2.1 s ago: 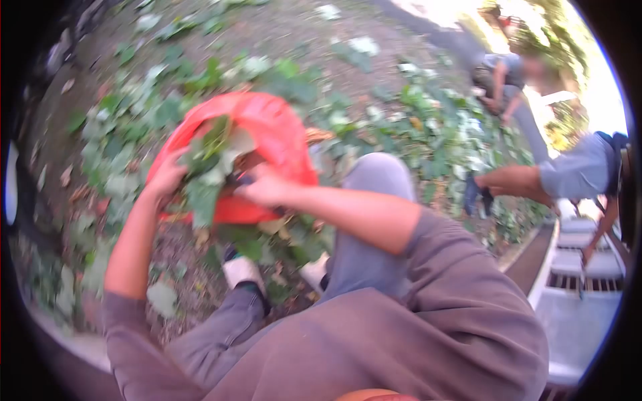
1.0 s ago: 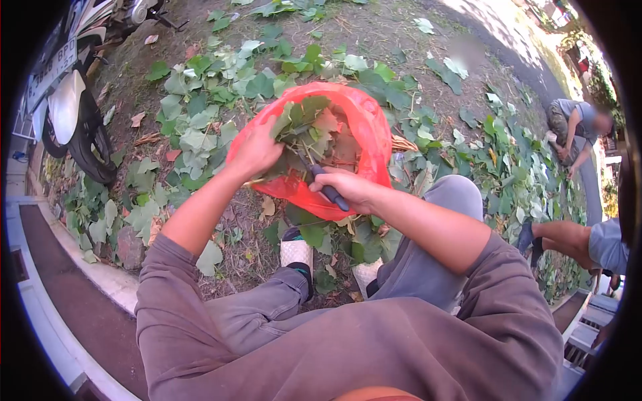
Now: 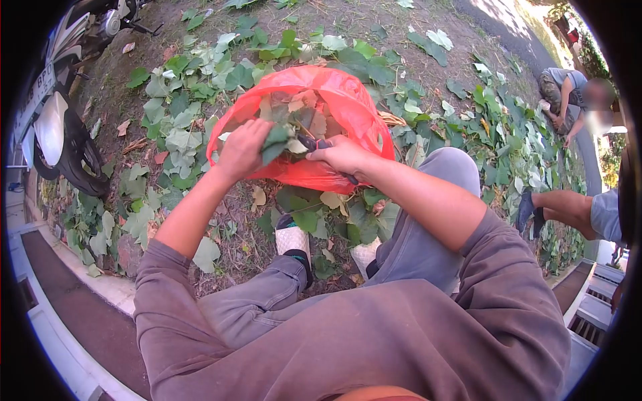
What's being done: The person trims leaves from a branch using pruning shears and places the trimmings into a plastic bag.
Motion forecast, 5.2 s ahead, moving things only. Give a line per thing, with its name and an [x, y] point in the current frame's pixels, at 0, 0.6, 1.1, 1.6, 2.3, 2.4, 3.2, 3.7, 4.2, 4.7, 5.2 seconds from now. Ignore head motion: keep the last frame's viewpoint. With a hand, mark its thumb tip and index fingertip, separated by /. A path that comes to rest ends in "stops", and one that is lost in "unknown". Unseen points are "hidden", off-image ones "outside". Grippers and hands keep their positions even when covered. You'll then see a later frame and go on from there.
black-handled pruning shears: [321, 148] [311, 156] [315, 149] [311, 156] [322, 160] [323, 161] [318, 141] [315, 146] [316, 144] [315, 154] [316, 151]
bunch of leafy green branches: [281, 135] [267, 121] [275, 123] [268, 126] [296, 131] [296, 131] [263, 116] [268, 116] [261, 120] [252, 125] [271, 132]
left hand: [269, 142]/[272, 124] [259, 113]/[263, 115] [279, 133]/[284, 135] [264, 138]/[269, 123] [281, 136]/[291, 126] [281, 137]/[290, 127] [259, 126]/[260, 110] [255, 123]/[260, 120] [250, 128]/[254, 129] [248, 131]/[252, 129] [262, 143]/[269, 114]
right hand: [311, 157]/[315, 163] [302, 167]/[302, 170] [302, 151]/[311, 161] [302, 156]/[305, 164] [311, 154]/[316, 163] [311, 155]/[315, 163] [308, 141]/[311, 149] [300, 140]/[299, 147] [304, 143]/[307, 149] [308, 154]/[310, 161] [307, 157]/[305, 162]

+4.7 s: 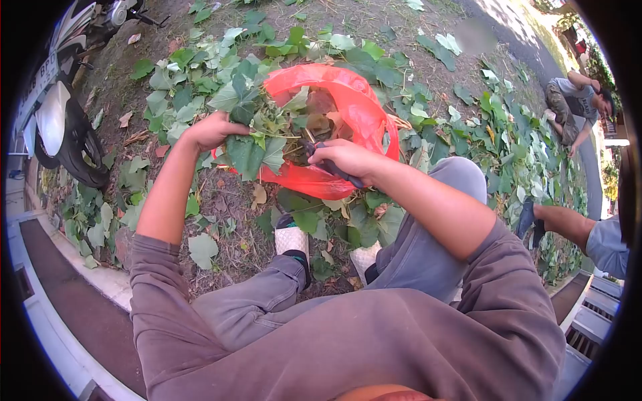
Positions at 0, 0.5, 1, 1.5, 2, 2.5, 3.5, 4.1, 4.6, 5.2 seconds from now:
black-handled pruning shears: [319, 155] [320, 152] [321, 151] [333, 133] [321, 141] [320, 141] [315, 154] [302, 165] [311, 166] [322, 154]
bunch of leafy green branches: [256, 122] [275, 130] [288, 129] [280, 127] [260, 117] [269, 125] [263, 106] [239, 97] [275, 102] [256, 86]
left hand: [251, 129]/[255, 127] [265, 142]/[273, 112] [274, 133]/[281, 118] [259, 133]/[273, 117] [254, 122]/[257, 122] [272, 135]/[275, 135] [265, 107]/[270, 104] [240, 86]/[244, 84] [275, 106]/[266, 81] [255, 92]/[259, 75]
right hand: [312, 155]/[313, 162] [310, 158]/[308, 163] [308, 154]/[311, 159] [316, 128]/[319, 135] [307, 138]/[308, 146] [302, 142]/[304, 146] [304, 147]/[301, 158] [298, 164]/[296, 178] [300, 163]/[302, 177] [310, 152]/[312, 164]

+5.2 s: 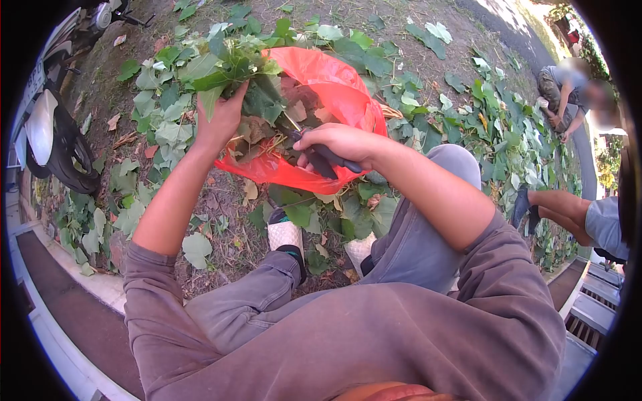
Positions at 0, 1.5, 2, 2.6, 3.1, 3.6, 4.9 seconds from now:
bunch of leafy green branches: [241, 80] [266, 101] [274, 113] [284, 112] [282, 116] [283, 123] [281, 129]
left hand: [240, 87]/[243, 69] [261, 113]/[249, 83] [250, 122]/[250, 103] [269, 129]/[271, 97] [267, 132]/[280, 116] [276, 152]/[279, 125] [266, 135]/[266, 127]
right hand: [298, 145]/[301, 157] [308, 158]/[313, 141] [289, 155]/[294, 161] [294, 144]/[296, 156] [297, 149]/[298, 153] [294, 152]/[298, 154] [294, 159]/[307, 169]

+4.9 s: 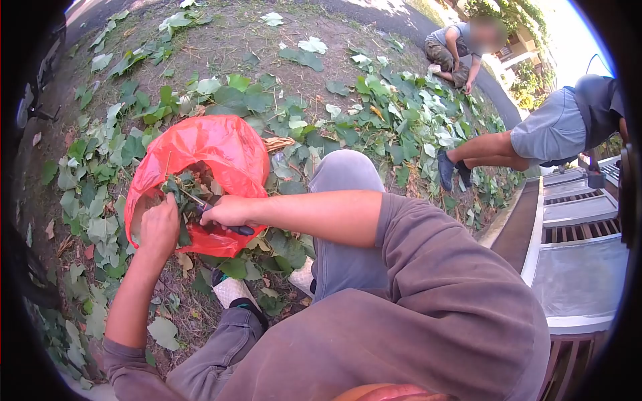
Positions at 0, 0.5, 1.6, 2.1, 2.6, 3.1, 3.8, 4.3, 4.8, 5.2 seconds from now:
left hand: [172, 209]/[170, 201] [169, 207]/[169, 202] [179, 207]/[169, 188] [171, 202]/[168, 187] [172, 207]/[169, 190] [174, 205]/[170, 189] [172, 204]/[168, 185] [169, 206]/[167, 187] [163, 200]/[162, 192] [165, 208]/[161, 196]

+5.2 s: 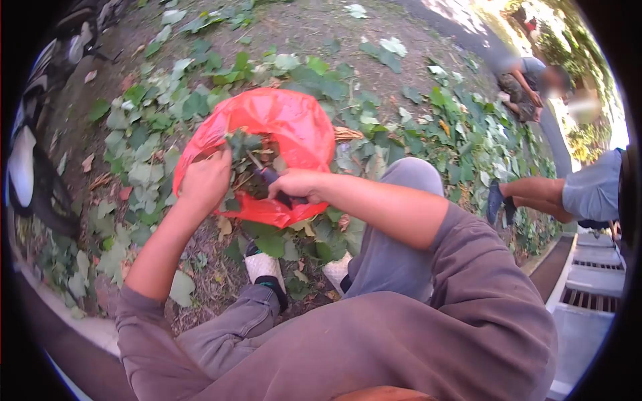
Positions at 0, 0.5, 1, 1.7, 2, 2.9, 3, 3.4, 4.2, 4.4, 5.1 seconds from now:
black-handled pruning shears: [270, 177] [275, 178] [266, 187] [266, 179] [266, 182] [265, 190] [265, 189] [265, 185] [262, 184] stops
bunch of leafy green branches: [241, 160] [237, 158] [218, 162] [221, 163] [228, 162] [231, 173] [232, 176] [234, 169] [232, 166] [226, 163] [223, 155]
left hand: [225, 170]/[223, 157] [224, 173]/[221, 164] [206, 170]/[206, 160] [210, 156]/[225, 167] [218, 160]/[225, 162] [224, 176]/[222, 195] [224, 173]/[221, 192] [225, 172]/[227, 180] [216, 161]/[220, 153] [216, 153]/[221, 149] [202, 142]/[212, 137]
right hand: [268, 197]/[269, 197] [266, 192]/[278, 195] [262, 197]/[271, 202] [259, 195]/[267, 194] [259, 196]/[265, 198] [254, 198]/[266, 206] [255, 198]/[270, 206] [254, 196]/[261, 203] [253, 195]/[259, 202] [251, 192]/[258, 197] [248, 198]/[254, 203]

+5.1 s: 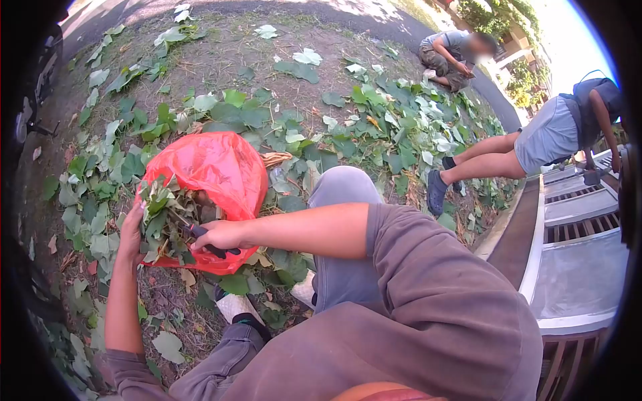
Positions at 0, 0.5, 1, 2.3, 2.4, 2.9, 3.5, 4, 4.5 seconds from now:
bunch of leafy green branches: [162, 213] [169, 213] [178, 216] stops
left hand: [140, 206]/[149, 198] [159, 208]/[162, 197] [170, 222]/[168, 211] [176, 232]/[165, 222] [176, 234]/[166, 225] [177, 239]/[169, 231] [177, 240]/[169, 231] [169, 232]/[162, 225] [173, 232]/[165, 227]
right hand: [193, 248]/[200, 251] [196, 244]/[204, 246] [199, 240]/[211, 241] [201, 242]/[210, 240] [200, 243]/[210, 241] [201, 246]/[211, 249] [202, 249]/[214, 249] [202, 244]/[207, 245] [198, 238]/[206, 243]

